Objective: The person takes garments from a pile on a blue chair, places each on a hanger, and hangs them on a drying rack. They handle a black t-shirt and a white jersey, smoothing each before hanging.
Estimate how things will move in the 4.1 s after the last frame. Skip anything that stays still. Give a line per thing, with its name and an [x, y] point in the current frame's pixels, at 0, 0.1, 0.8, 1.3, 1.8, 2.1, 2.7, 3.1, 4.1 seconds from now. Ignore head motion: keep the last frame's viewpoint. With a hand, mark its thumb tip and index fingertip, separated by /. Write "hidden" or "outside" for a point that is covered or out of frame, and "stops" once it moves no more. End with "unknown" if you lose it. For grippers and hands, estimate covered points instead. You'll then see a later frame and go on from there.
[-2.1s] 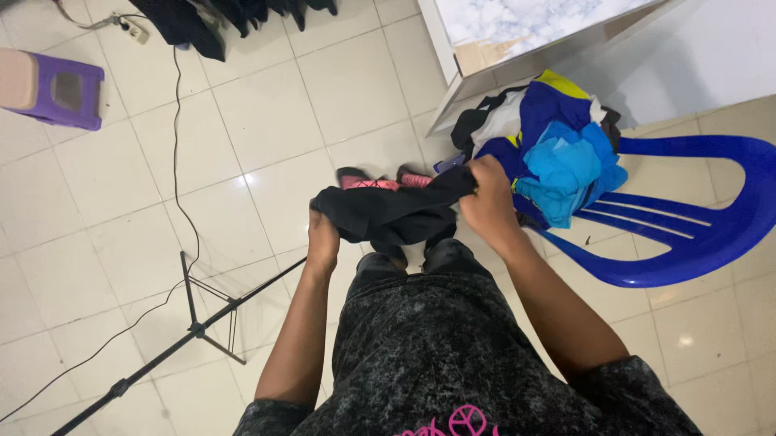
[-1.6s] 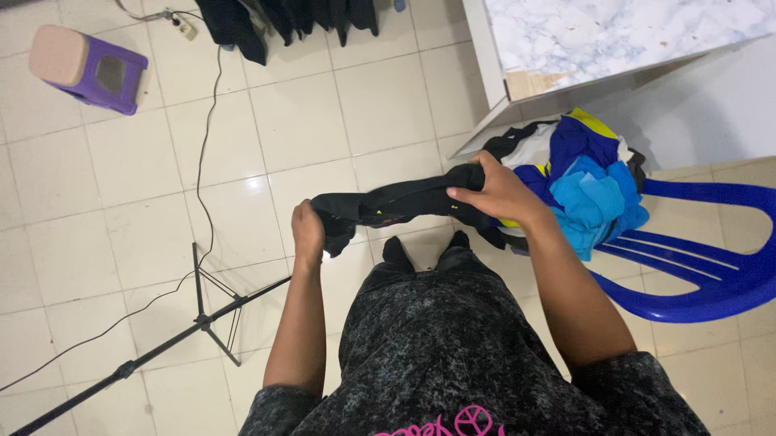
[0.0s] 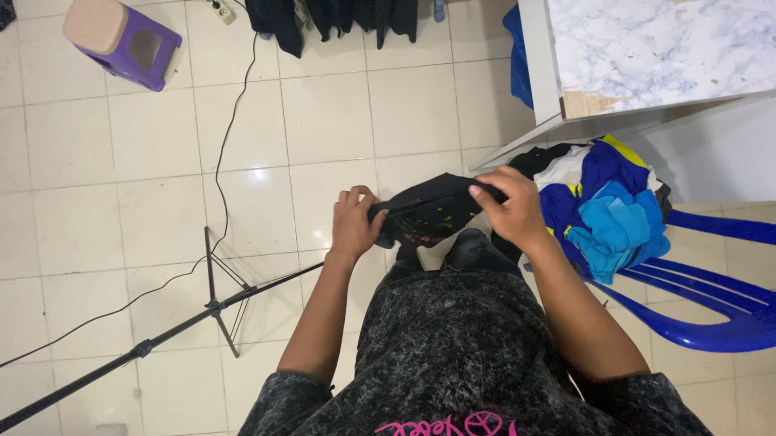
black printed t-shirt: [427, 210] [429, 202] [447, 110] [470, 70] [443, 32] outside outside outside outside
left hand: [383, 215]/[377, 206] [374, 206]/[366, 201] [374, 120]/[378, 102] [405, 77]/[388, 71] [345, 38]/[361, 18] outside outside outside outside
right hand: [473, 190]/[477, 181] [485, 179]/[487, 169] [518, 110]/[520, 98] [539, 55]/[539, 52] [527, 29]/[531, 21] [502, 39]/[509, 21] outside outside [569, 107]/[570, 115]

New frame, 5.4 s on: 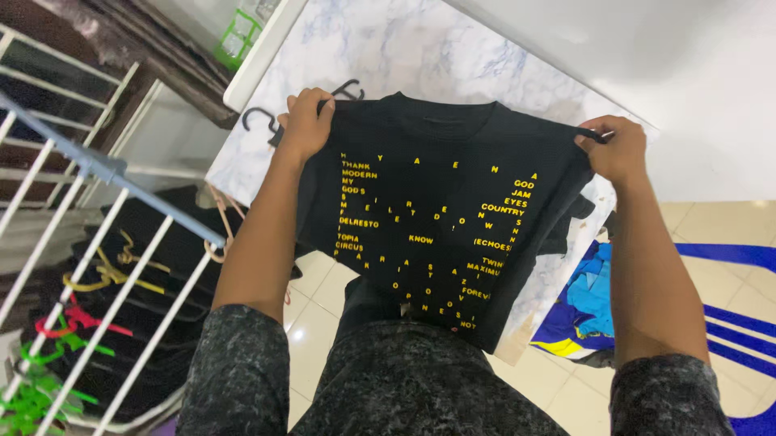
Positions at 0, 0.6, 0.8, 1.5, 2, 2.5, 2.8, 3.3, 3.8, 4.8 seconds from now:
black printed t-shirt: [427, 212] [426, 212] [430, 211] [423, 212] [424, 217] [428, 217] [432, 222] [434, 223] [461, 232] [459, 235]
black plastic hanger: [276, 131] [276, 131] [276, 131] [276, 131] [276, 131] [276, 131] [276, 131] [276, 131] [276, 131] [333, 159]
left hand: [331, 107]/[331, 105] [344, 108]/[345, 106] [356, 111]/[349, 92] [488, 214]/[491, 177] [486, 219]/[492, 182] [458, 226]/[463, 196] [416, 237]/[413, 210] [345, 210]/[333, 190] [313, 194]/[301, 182] [316, 163]/[309, 168]
right hand: [578, 143]/[583, 133] [561, 149]/[569, 145] [566, 152]/[576, 147] [618, 234]/[632, 237] [634, 247]/[658, 251] [489, 237]/[518, 214] [490, 233]/[516, 211] [447, 256]/[463, 229] [397, 266]/[401, 242] [392, 267]/[398, 245]

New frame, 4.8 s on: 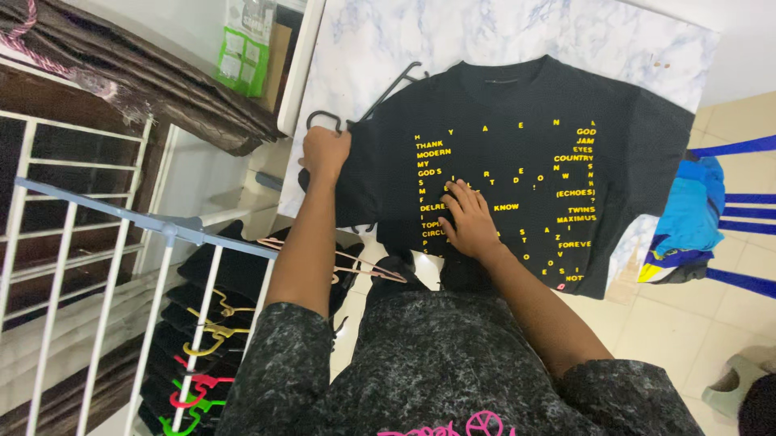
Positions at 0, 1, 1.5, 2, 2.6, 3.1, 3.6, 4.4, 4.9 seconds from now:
black printed t-shirt: [504, 173] [495, 173] [490, 158] [487, 175] [487, 178] [492, 179] [493, 174] [473, 199] [478, 202]
black plastic hanger: [361, 124] [395, 76] [481, 188] [488, 193] [489, 187] [497, 180] [497, 180] [512, 136] [563, 74]
left hand: [346, 133]/[340, 141] [380, 102]/[377, 89] [471, 183]/[470, 175] [303, 135]/[307, 121] [279, 145]/[267, 140] [315, 218]/[296, 218] [340, 184]/[319, 170] [414, 108]/[410, 86] [423, 100]/[415, 89]
right hand: [441, 221]/[443, 198] [447, 203]/[461, 175] [490, 192]/[494, 177] [507, 191]/[505, 183] [507, 195]/[513, 176] [457, 224]/[463, 197] [461, 224]/[467, 194] [545, 139]/[538, 129] [603, 77]/[598, 59]

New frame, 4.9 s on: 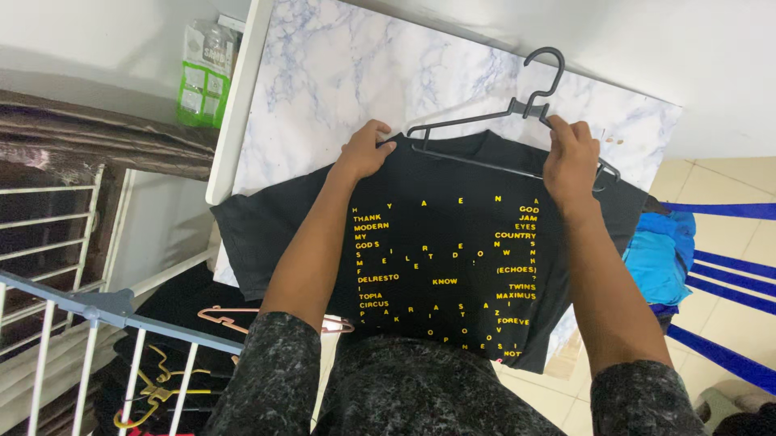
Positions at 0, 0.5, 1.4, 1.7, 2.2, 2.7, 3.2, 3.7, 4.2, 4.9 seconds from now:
black plastic hanger: [519, 131] [521, 123] [482, 117] [451, 122] [430, 133] [422, 125] [420, 125] [441, 121] [450, 115] [458, 124]
left hand: [394, 145]/[386, 134] [398, 137]/[394, 134] [398, 136]/[396, 132] [402, 136]/[398, 134] [408, 133]/[404, 130] [399, 125]/[397, 121] [397, 129]/[396, 122] [420, 125]/[417, 121] [397, 123]/[395, 122] [397, 135]/[395, 128]
right hand: [554, 135]/[550, 120] [556, 125]/[550, 111] [517, 114]/[509, 102] [482, 127]/[474, 116] [465, 134]/[461, 140] [508, 172]/[516, 166] [526, 181]/[540, 169] [481, 137]/[484, 111] [484, 125]/[485, 118] [494, 141]/[498, 131]

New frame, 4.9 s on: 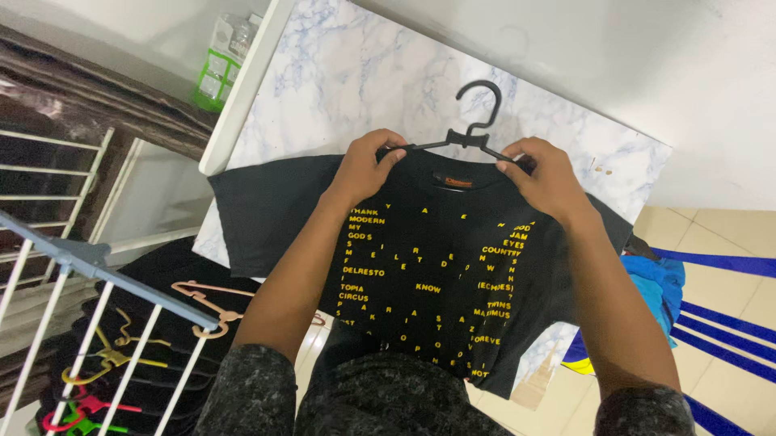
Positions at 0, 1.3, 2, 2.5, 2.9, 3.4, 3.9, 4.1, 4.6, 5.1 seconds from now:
black printed t-shirt: [432, 260] [440, 347] outside outside outside outside outside outside outside outside
black plastic hanger: [466, 147] [449, 392] outside outside outside outside outside outside outside outside
left hand: [403, 152]/[402, 144] [398, 388]/[402, 379] outside outside outside outside outside outside outside outside
right hand: [500, 167]/[505, 157] [497, 413]/[499, 404] outside outside outside outside outside outside outside outside

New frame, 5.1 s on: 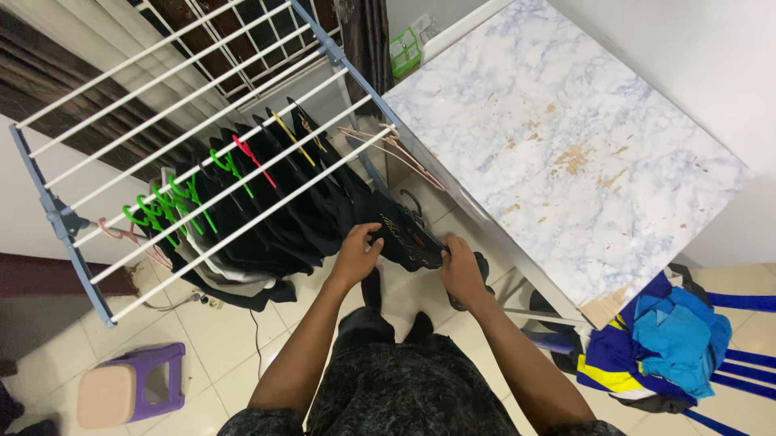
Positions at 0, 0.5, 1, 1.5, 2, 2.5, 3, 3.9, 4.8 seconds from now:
black printed t-shirt: [406, 240] [373, 196] [359, 176] [352, 155] [361, 144] [354, 137] [357, 121] [348, 130] [344, 120]
black plastic hanger: [415, 213] [381, 170] [354, 152] [346, 135] [349, 118] [342, 106] [338, 95] [333, 98] [331, 89]
left hand: [381, 241]/[379, 224] [343, 196]/[343, 179] [332, 172]/[333, 157] [328, 148]/[326, 135] [340, 117]/[335, 107] [344, 94]/[346, 95] [337, 88]/[337, 91] [329, 90]/[329, 103] [328, 91]/[317, 75]
right hand: [445, 252]/[442, 243] [409, 207]/[408, 197] [390, 187]/[388, 179] [382, 165]/[380, 157] [377, 157]/[382, 144] [367, 145]/[369, 131] [382, 133]/[384, 138] [357, 133]/[362, 126] [337, 86]/[339, 76]

